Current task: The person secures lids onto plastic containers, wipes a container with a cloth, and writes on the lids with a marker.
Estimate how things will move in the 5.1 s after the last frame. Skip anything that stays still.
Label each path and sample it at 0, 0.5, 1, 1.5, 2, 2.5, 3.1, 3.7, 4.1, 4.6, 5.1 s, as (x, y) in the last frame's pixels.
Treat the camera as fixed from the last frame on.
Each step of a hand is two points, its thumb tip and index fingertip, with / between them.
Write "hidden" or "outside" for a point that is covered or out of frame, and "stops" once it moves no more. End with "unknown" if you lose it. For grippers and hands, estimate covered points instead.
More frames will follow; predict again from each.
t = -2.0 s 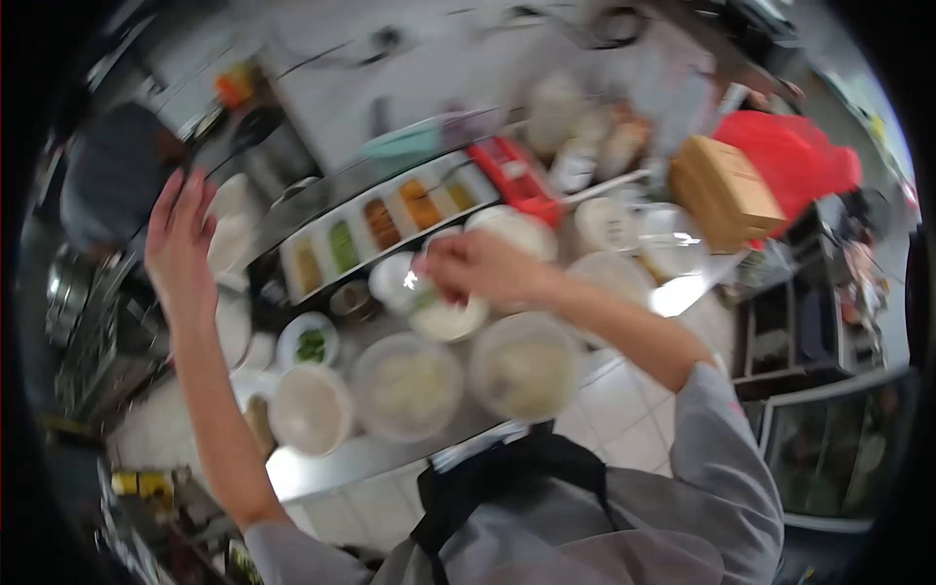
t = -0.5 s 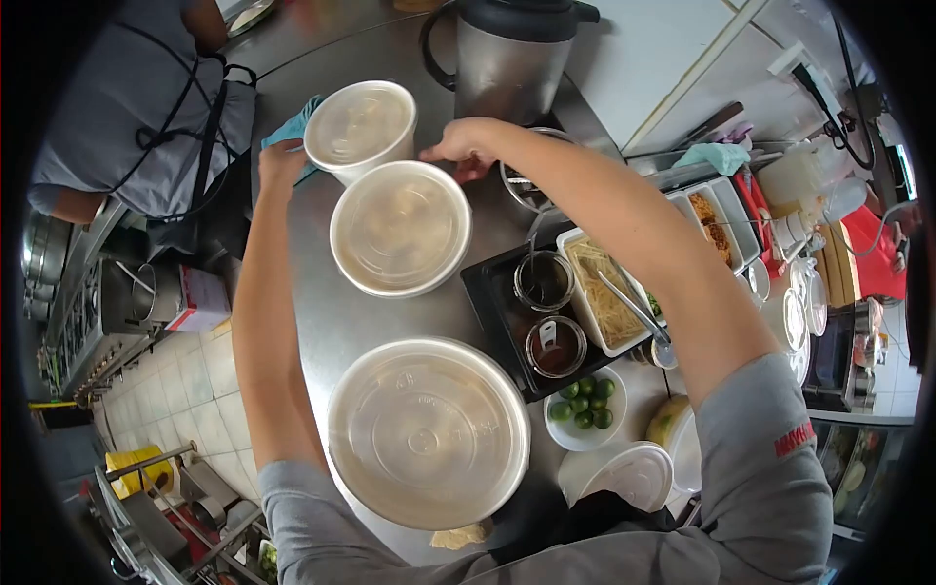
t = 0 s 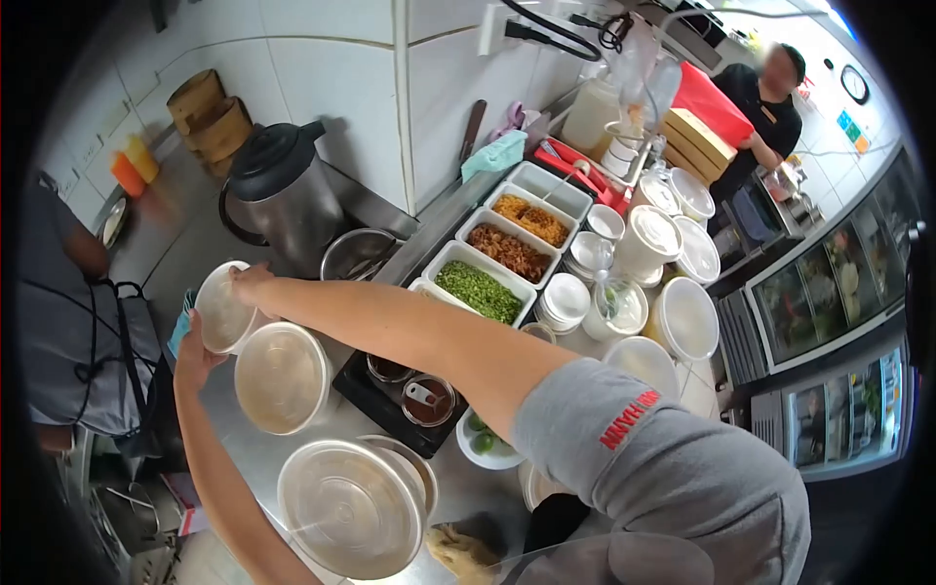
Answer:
marker pen: hidden hidden (628, 138) (644, 248) (643, 373) (585, 417) (577, 430) (606, 420) (610, 407) (612, 408) (626, 402)
black marker cap: hidden hidden hidden hidden (705, 440) (528, 542) stops
left hand: (194, 308)/(218, 320) (115, 384)/(117, 364) (846, 510)/(774, 543) (769, 475)/(740, 476) (725, 439)/(711, 444) (561, 521)/(538, 535) stops
right hand: (233, 259)/(260, 266) (681, 287)/(630, 267) (603, 155)/(601, 151) (609, 108)/(603, 111) (690, 421)/(679, 422) (600, 504)/(609, 490) (590, 512)/(604, 500) (610, 496)/(623, 492) (613, 484)/(627, 479) (617, 478)/(635, 476) (627, 475)/(646, 474)

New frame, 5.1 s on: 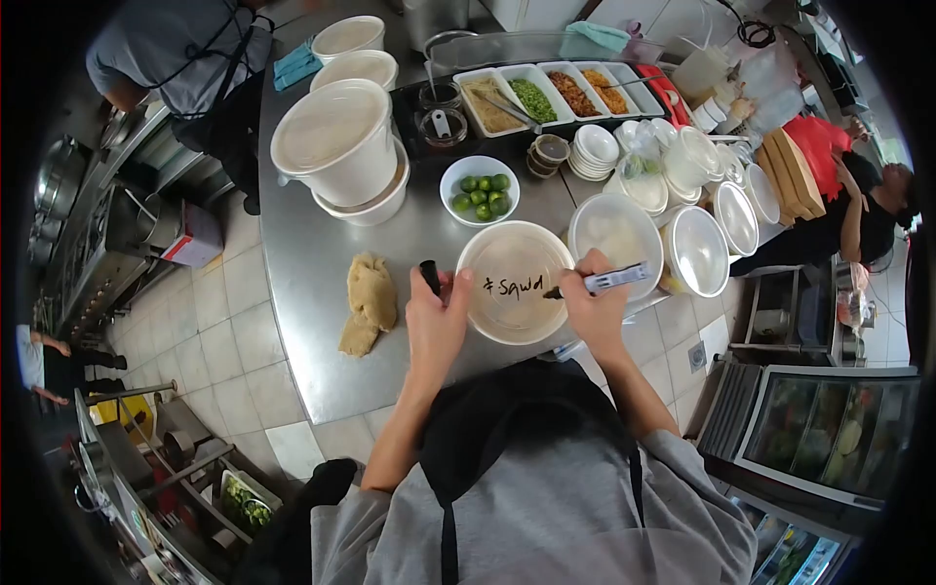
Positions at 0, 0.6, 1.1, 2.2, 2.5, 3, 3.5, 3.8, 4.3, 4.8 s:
marker pen: (604, 281) (356, 73) (353, 84) (363, 84) (376, 76) (367, 37) (377, 68) (370, 70) (383, 65) (395, 64)
black marker cap: (430, 275) (249, 136) (252, 160) stops
left hand: (466, 274)/(445, 284) (286, 127)/(259, 149) (281, 146)/(272, 170) stops
right hand: (560, 272)/(579, 291) (308, 93)/(329, 90) (305, 117)/(326, 119) (326, 103)/(348, 103) (328, 99)/(353, 101) (307, 76)/(331, 67) (334, 92)/(357, 100) (335, 97)/(360, 102) (348, 84)/(372, 90) (359, 79)/(384, 89)

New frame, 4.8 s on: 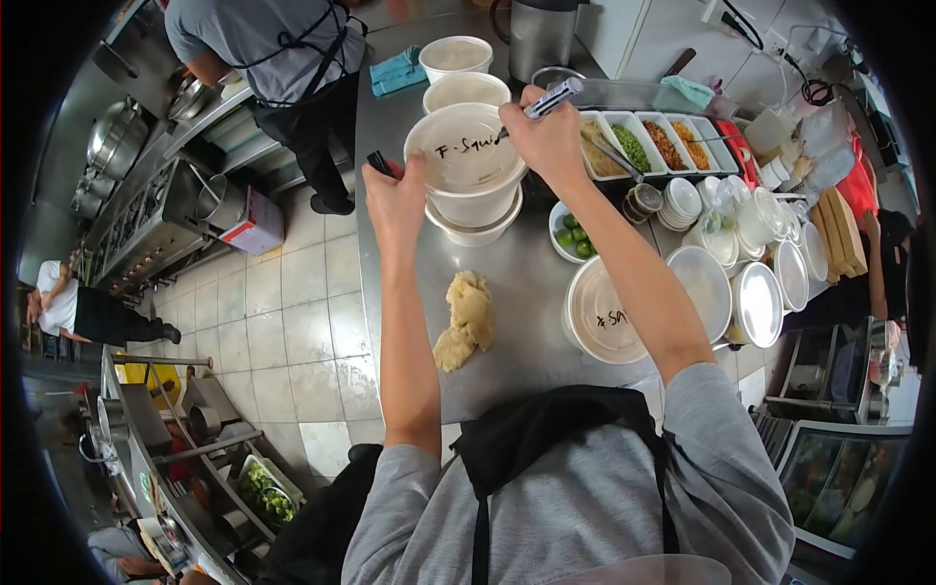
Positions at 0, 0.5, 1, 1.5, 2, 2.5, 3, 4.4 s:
tall white lidded tub: (467, 159) (467, 159) (472, 158) (656, 277) (656, 305) stops
tall white lidded tub: (465, 91) (465, 91) (465, 91) (465, 91) (465, 91) (438, 91) (421, 424) (492, 403)
marker pen: (546, 102) (667, 130) (557, 146) (753, 285) (726, 109) (648, 34) (574, 448) (531, 403)
black marker cap: (377, 162) (359, 162) (385, 171) (569, 309) (384, 99) (378, 80) (331, 429) (410, 428)
left hand: (417, 153)/(399, 174) (386, 147)/(377, 169) (411, 159)/(397, 172) (613, 312)/(581, 313) (408, 102)/(385, 109) (397, 90)/(380, 86) (361, 433)/(342, 431) (449, 425)/(426, 421)
right hand: (510, 109)/(531, 123) (629, 118)/(632, 103) (540, 129)/(544, 122) (733, 268)/(735, 234) (691, 85)/(675, 78) (607, 16)/(591, 17) (540, 474)/(534, 439) (492, 411)/(507, 411)

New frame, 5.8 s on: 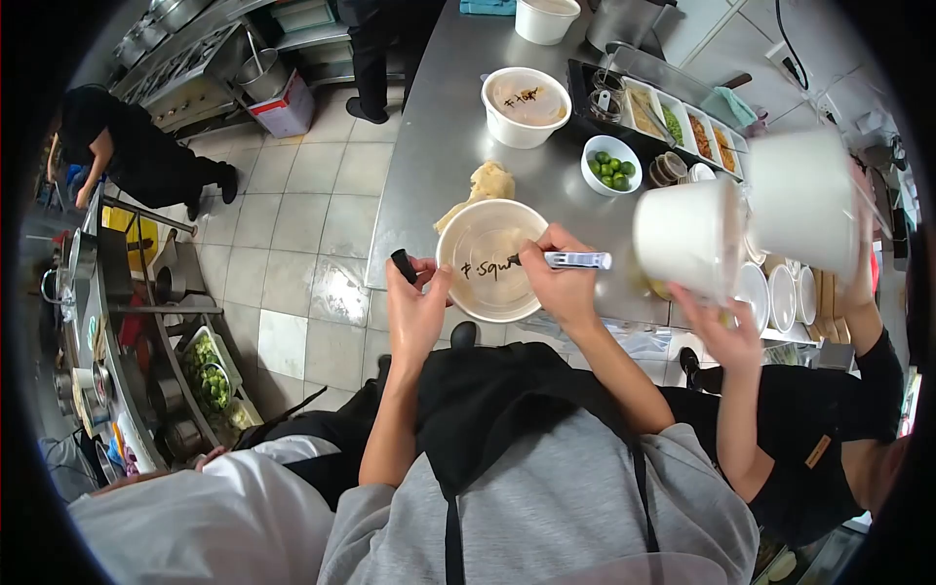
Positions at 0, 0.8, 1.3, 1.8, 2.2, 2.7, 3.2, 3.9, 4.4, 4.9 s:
tall white lidded tub: (496, 260) (513, 262) (839, 262) (873, 285) (859, 290) stops
tall white lidded tub: (546, 18) (546, 18) (546, 18) (546, 18) (546, 18) (545, 13) outside (582, 250) (590, 246) (592, 245)
marker pen: (567, 260) (588, 276) (868, 311) (875, 316) (880, 321) (885, 326) (871, 313) (643, 246) (634, 241) (643, 236)
black marker cap: (404, 265) (421, 245) (841, 189) (629, 142) (509, 131) outside outside (531, 259) (522, 245) (523, 241)
left hand: (446, 266)/(422, 264) (449, 253)/(432, 247) (844, 220)/(839, 201) (648, 155)/(622, 147) (535, 136)/(514, 145) outside outside (557, 260)/(539, 265) (559, 244)/(532, 255) (559, 241)/(533, 251)
right hand: (527, 251)/(541, 264) (570, 258)/(584, 250) (863, 291)/(867, 287) (872, 305)/(872, 309) (884, 315)/(887, 315) (892, 293)/(890, 298) (877, 266)/(874, 273) (606, 237)/(609, 231) (595, 236)/(607, 245) (602, 230)/(612, 239)

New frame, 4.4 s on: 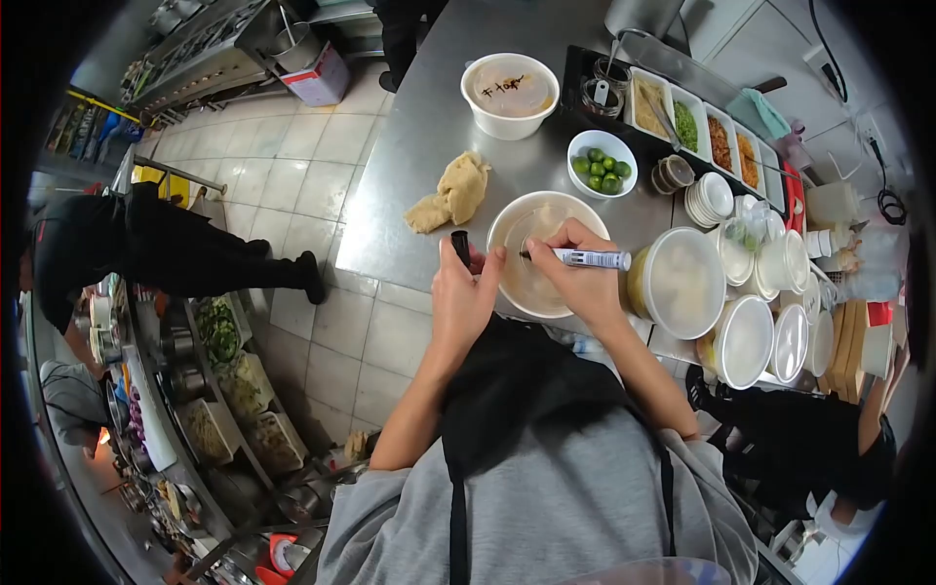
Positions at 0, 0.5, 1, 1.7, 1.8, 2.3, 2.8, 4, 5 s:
tall white lidded tub: (547, 254) (546, 253) (545, 254) (547, 253) (548, 252) (548, 252) (551, 241) (607, 218) (592, 1)
short white lidded tub: (509, 95) (509, 95) (509, 95) (509, 95) (509, 95) (509, 95) (509, 95) (515, 88) outside
marker pen: (584, 257) (596, 253) (608, 255) (628, 254) (627, 256) (640, 261) (615, 254) (699, 222) (615, 7)
black marker cap: (461, 247) (462, 243) (460, 244) (461, 244) (461, 243) (462, 243) (527, 277) (685, 285) hidden
left hand: (500, 250)/(474, 258) (500, 247)/(474, 255) (503, 247)/(474, 254) (503, 248)/(475, 252) (505, 245)/(474, 250) (505, 247)/(474, 250) (532, 294)/(523, 269) (501, 56)/(500, 60) outside
right hand: (535, 247)/(552, 257) (545, 240)/(559, 252) (557, 243)/(576, 255) (582, 241)/(597, 257) (590, 238)/(602, 255) (602, 241)/(614, 260) (550, 262)/(567, 260) (678, 232)/(667, 214) (603, 9)/(605, 13)

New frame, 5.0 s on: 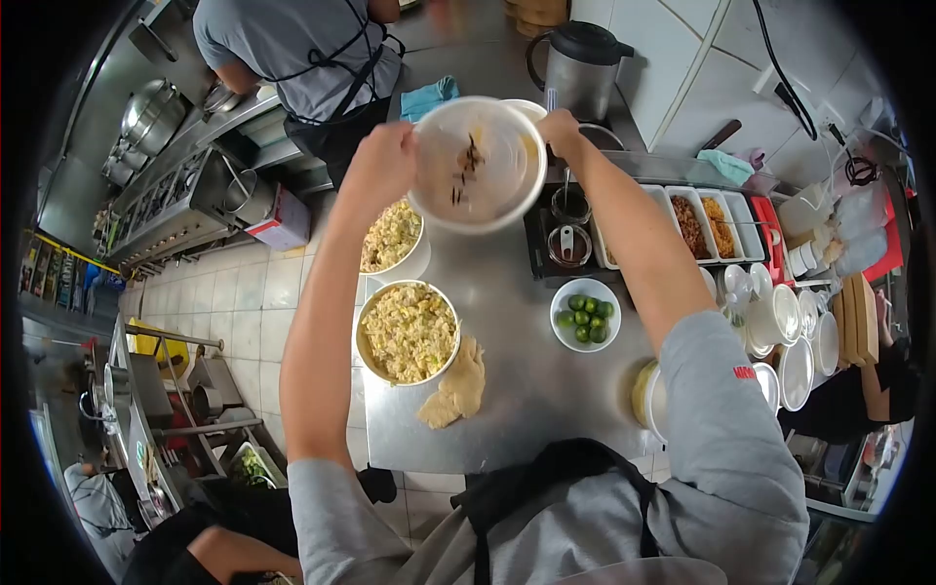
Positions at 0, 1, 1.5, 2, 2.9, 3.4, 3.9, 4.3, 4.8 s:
tall white lidded tub: (526, 117) (523, 143) (523, 143) (523, 143) (523, 143) (523, 143) hidden hidden hidden
short white lidded tub: (477, 165) (510, 105) stops
marker pen: (551, 117) (705, 261) (799, 218) hidden hidden hidden hidden hidden hidden
strip of clear tape: hidden hidden hidden hidden hidden (810, 303) (800, 363) (840, 365) (830, 361)
left hand: (411, 136)/(415, 144) (289, 357)/(292, 328) (450, 474)/(441, 448) (690, 417)/(671, 393) (829, 369)/(824, 359) (780, 271)/(781, 285) (775, 287)/(781, 285) (842, 306)/(836, 295) (830, 304)/(830, 298)
right hand: (541, 126)/(543, 127) (716, 275)/(694, 288) (793, 213)/(792, 214) (836, 318)/(837, 307) (795, 284)/(793, 281) (819, 291)/(809, 293) (825, 404)/(816, 414) (840, 400)/(835, 411) (836, 389)/(829, 401)

